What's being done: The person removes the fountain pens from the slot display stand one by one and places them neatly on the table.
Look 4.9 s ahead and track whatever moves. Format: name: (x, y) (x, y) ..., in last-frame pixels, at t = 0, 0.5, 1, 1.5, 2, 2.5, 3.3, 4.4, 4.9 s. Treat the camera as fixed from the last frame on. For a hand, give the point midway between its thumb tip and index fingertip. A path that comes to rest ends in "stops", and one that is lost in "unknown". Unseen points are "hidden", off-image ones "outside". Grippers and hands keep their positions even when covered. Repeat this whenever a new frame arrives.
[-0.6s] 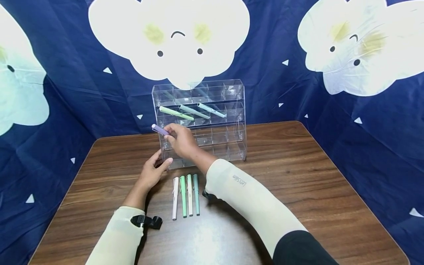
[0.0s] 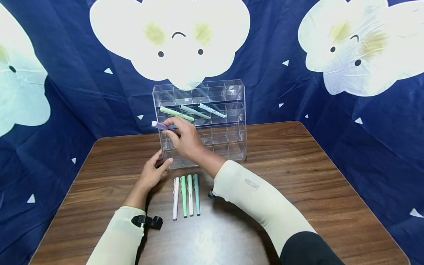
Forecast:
purple fountain pen: (167, 129) (179, 147) (196, 163) (207, 180) (206, 188) (205, 191) stops
right hand: (157, 129) (169, 147) (188, 167) (199, 167) (197, 175) (196, 180) (196, 181) (204, 138) (208, 111)

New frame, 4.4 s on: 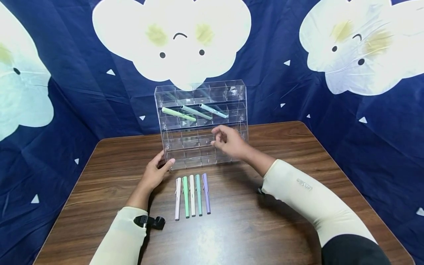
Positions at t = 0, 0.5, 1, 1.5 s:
right hand: (206, 139) (210, 111) (206, 110) (206, 111)

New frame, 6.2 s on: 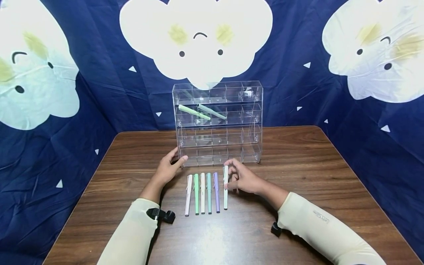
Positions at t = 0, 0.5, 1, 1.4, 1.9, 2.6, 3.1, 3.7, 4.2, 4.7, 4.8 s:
right hand: (219, 178) (217, 181) (216, 182) (215, 181) (218, 178) (218, 164) (215, 146) (212, 116) (207, 110) (202, 111) (201, 110)

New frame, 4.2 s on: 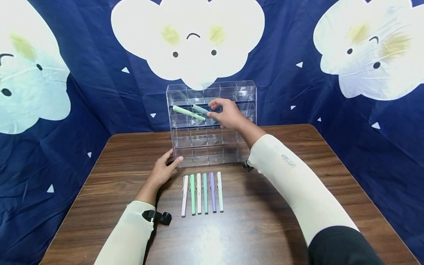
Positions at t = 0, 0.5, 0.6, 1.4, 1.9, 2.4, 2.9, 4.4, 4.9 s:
teal fountain pen: (207, 112) (207, 112) (207, 112) (208, 110) (211, 99) (213, 94) (217, 114) (229, 175) (228, 186)
right hand: (202, 110) (196, 111) (196, 111) (198, 109) (201, 97) (205, 93) (209, 115) (220, 161) (220, 175)

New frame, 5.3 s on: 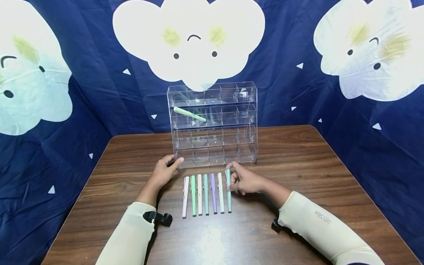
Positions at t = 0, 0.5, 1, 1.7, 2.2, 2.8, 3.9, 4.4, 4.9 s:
right hand: (221, 180) (220, 182) (220, 181) (222, 176) (213, 160) (201, 125) (180, 114) stops

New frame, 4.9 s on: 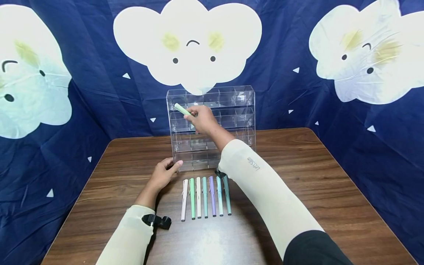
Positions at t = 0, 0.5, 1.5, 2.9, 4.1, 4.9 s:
light green fountain pen: (189, 115) (191, 111) (198, 103) (231, 155) (237, 186) (236, 190)
right hand: (177, 114) (180, 110) (187, 95) (226, 144) (228, 175) (228, 179)

